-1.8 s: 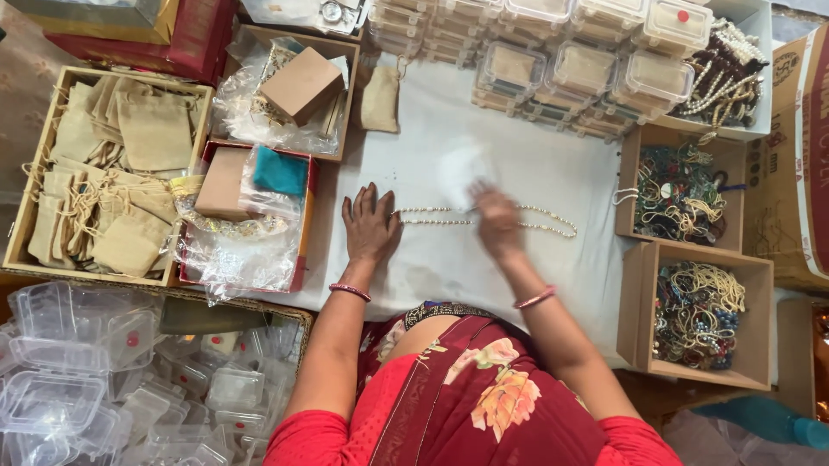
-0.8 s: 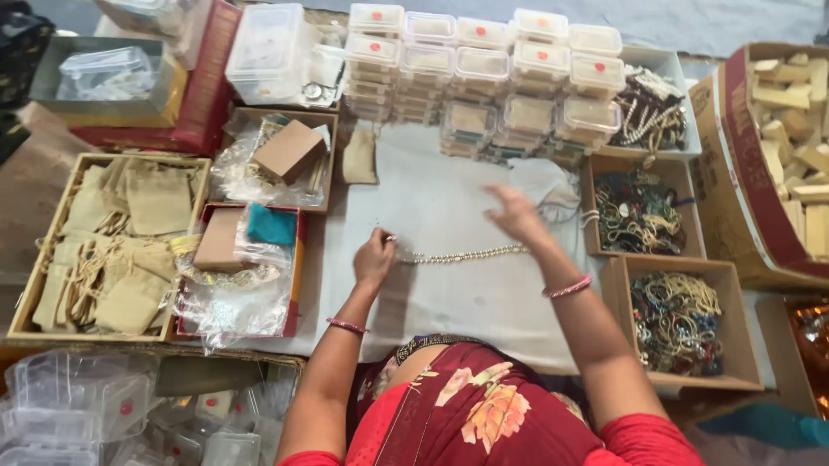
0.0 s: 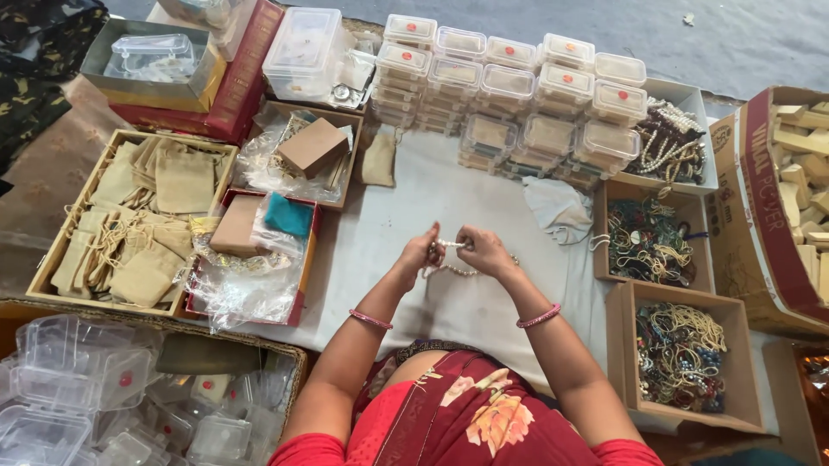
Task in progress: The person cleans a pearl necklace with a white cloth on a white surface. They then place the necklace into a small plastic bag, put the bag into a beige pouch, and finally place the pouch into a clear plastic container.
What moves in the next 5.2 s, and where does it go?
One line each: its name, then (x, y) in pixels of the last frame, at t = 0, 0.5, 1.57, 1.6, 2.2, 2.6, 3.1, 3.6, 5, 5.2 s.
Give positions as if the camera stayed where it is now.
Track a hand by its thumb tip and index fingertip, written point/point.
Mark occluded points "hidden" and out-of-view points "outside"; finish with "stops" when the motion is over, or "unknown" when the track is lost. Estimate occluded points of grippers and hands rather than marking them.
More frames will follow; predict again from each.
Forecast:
pearl necklace: (456, 263) (454, 263) (445, 253) (445, 250) (440, 243) (444, 257) (437, 246) (454, 268) (464, 264) (463, 264)
left hand: (441, 227)/(444, 253) (442, 238)/(449, 261) (438, 233)/(441, 254) (437, 232)/(440, 254) (441, 253)/(442, 243) (444, 257)/(448, 254) (442, 255)/(440, 250) (453, 274)/(446, 270) (352, 241)/(347, 235) (300, 191)/(299, 185)
right hand: (460, 250)/(460, 243) (455, 244)/(455, 242) (456, 240)/(453, 237) (458, 237)/(456, 235) (454, 247)/(452, 239) (457, 253)/(442, 231) (446, 253)/(445, 244) (460, 253)/(440, 255) (474, 246)/(460, 249) (470, 247)/(460, 247)

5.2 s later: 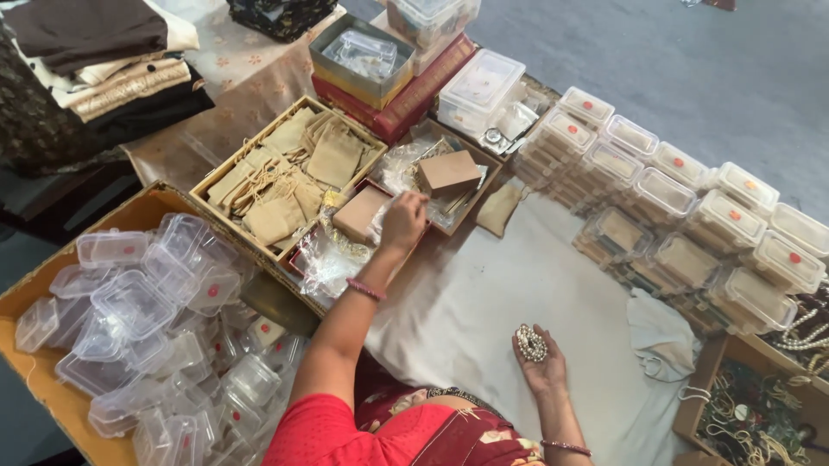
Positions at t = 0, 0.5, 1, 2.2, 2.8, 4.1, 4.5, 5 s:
left hand: (424, 206)/(426, 200) (388, 183)/(392, 186) (397, 180)/(394, 178) (336, 289)/(330, 252) (362, 278)/(354, 269) (360, 254)/(355, 250) (371, 280)/(364, 267) (366, 250)/(361, 252)

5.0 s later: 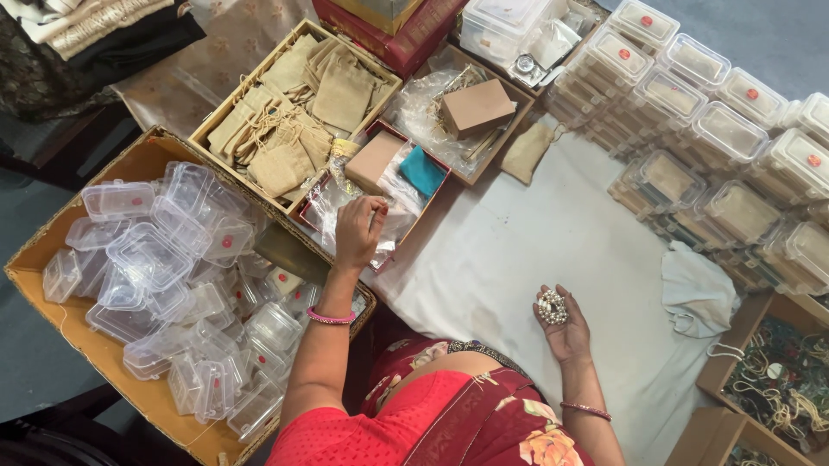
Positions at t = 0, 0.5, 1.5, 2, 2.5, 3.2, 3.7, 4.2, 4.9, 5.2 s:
pearl necklace: (552, 307) (534, 295) (544, 298) (539, 300) (550, 282) (555, 270) (562, 277) (552, 281) (557, 281) (566, 267)
small clear plastic bag: (383, 233) (500, 255) (544, 257) (539, 246) (535, 248) (565, 272) (565, 278) (550, 275) (557, 277) (569, 266)
left hand: (386, 207)/(381, 209) (489, 214)/(483, 193) (543, 289)/(546, 273) (528, 262)/(538, 261) (534, 273)/(548, 266) (543, 267)/(558, 261) (545, 267)/(556, 268) (513, 264)/(508, 244) (533, 276)/(529, 244) (556, 277)/(550, 222)
right hand: (569, 294)/(557, 286) (548, 285)/(534, 276) (550, 277)/(542, 276) (545, 282)/(541, 283) (577, 279)/(553, 268) (570, 287)/(576, 268) (554, 288)/(573, 277) (534, 296)/(574, 273) (525, 291)/(559, 266) (579, 280)/(572, 267)

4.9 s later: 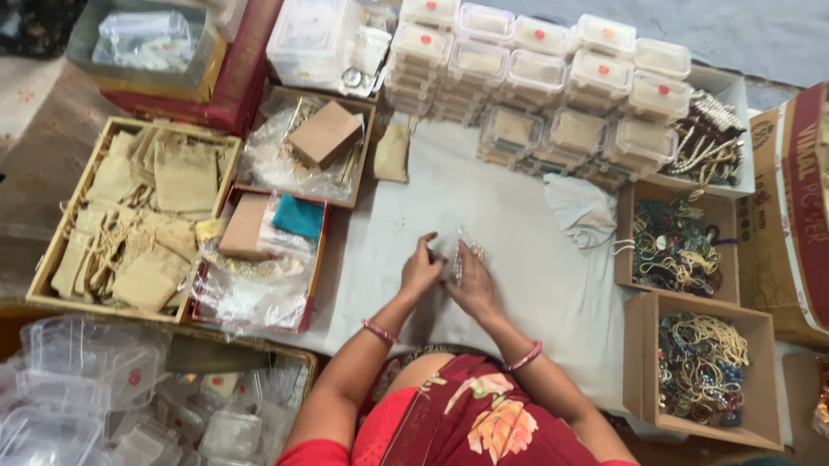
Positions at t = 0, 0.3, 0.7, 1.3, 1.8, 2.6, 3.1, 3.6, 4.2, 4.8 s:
pearl necklace: (462, 259) (464, 243) (484, 243) (465, 277) (476, 294) (474, 266) (474, 266) (474, 266) (462, 262) (496, 266)
small clear plastic bag: (461, 255) (465, 240) (484, 242) (465, 277) (475, 291) (474, 266) (474, 266) (474, 266) (459, 262) (496, 265)
beige drawstring pouch: hidden hidden hidden hidden hidden (182, 192) (180, 183) (409, 248) (385, 235) (414, 232)
left hand: (448, 260)/(431, 233) (460, 255)/(431, 211) (469, 246)/(466, 239) (450, 272)/(443, 260) (467, 290)/(463, 275) (230, 212)/(222, 206) (186, 189)/(181, 188) (390, 256)/(395, 247) (410, 255)/(408, 246) (429, 253)/(432, 248)
right hand: (445, 278)/(461, 242) (482, 246)/(472, 238) (496, 248)/(492, 237) (481, 289)/(484, 257) (470, 306)/(475, 295) (485, 293)/(496, 266) (486, 294)/(504, 267) (479, 266)/(489, 246) (467, 263)/(474, 244) (503, 263)/(501, 250)

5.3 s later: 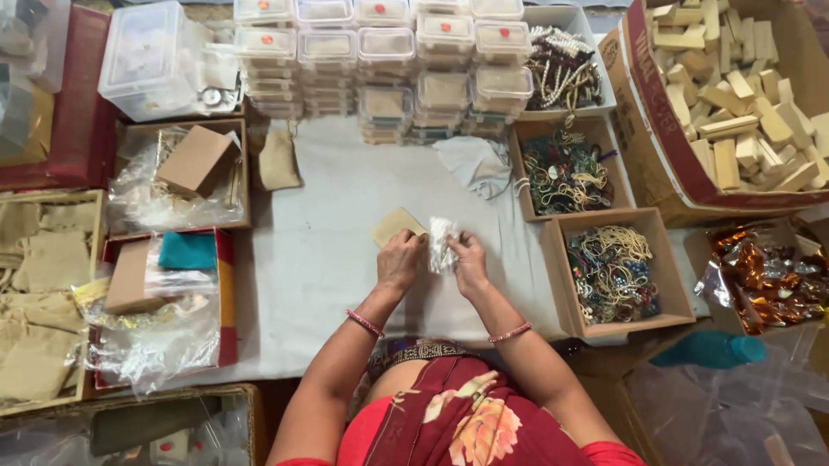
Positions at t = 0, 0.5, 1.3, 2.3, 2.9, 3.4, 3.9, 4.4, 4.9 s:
pearl necklace: (442, 247) (425, 259) hidden hidden hidden hidden hidden hidden hidden
small clear plastic bag: (442, 245) (425, 256) (388, 232) hidden hidden hidden hidden hidden hidden
beige drawstring pouch: (398, 229) (392, 228) (351, 220) (357, 251) (371, 221) (377, 231) (374, 229) (371, 217) (366, 227)
left hand: (417, 248)/(421, 242) (407, 254)/(412, 229) (370, 256)/(380, 226) (353, 237)/(369, 232) (360, 251)/(367, 243) (356, 262)/(358, 252) (362, 251)/(361, 247) (373, 253)/(371, 248) (370, 261)/(366, 253)
right hand: (450, 238)/(452, 232) (417, 257)/(419, 243) (386, 232)/(389, 226) (366, 261)/(367, 255) (394, 240)/(387, 240) (404, 252)/(406, 235) (400, 252)/(397, 252) (395, 245)/(387, 243) (387, 258)/(379, 251)

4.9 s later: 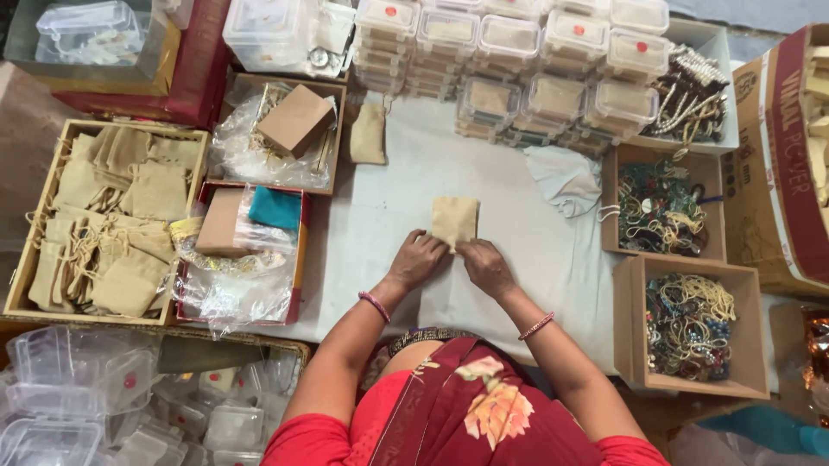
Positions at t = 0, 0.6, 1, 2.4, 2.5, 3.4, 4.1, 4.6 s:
beige drawstring pouch: (455, 221) (452, 231) (455, 240) (442, 287) (447, 263) (471, 222) (472, 220) (499, 246)
clear plastic container: hidden hidden hidden hidden hidden outside outside (232, 314)
left hand: (447, 254)/(444, 245) (438, 257)/(445, 249) (450, 248)/(450, 243) (415, 275)/(419, 267) (372, 297)/(375, 288) (213, 391)/(204, 387) (162, 460)/outside (260, 328)/(182, 320)
right hand: (464, 255)/(459, 246) (470, 254)/(459, 244) (469, 252)/(473, 245) (445, 277)/(434, 268) (449, 257)/(437, 248) (474, 219)/(470, 206) (476, 216)/(471, 205) (504, 240)/(498, 229)

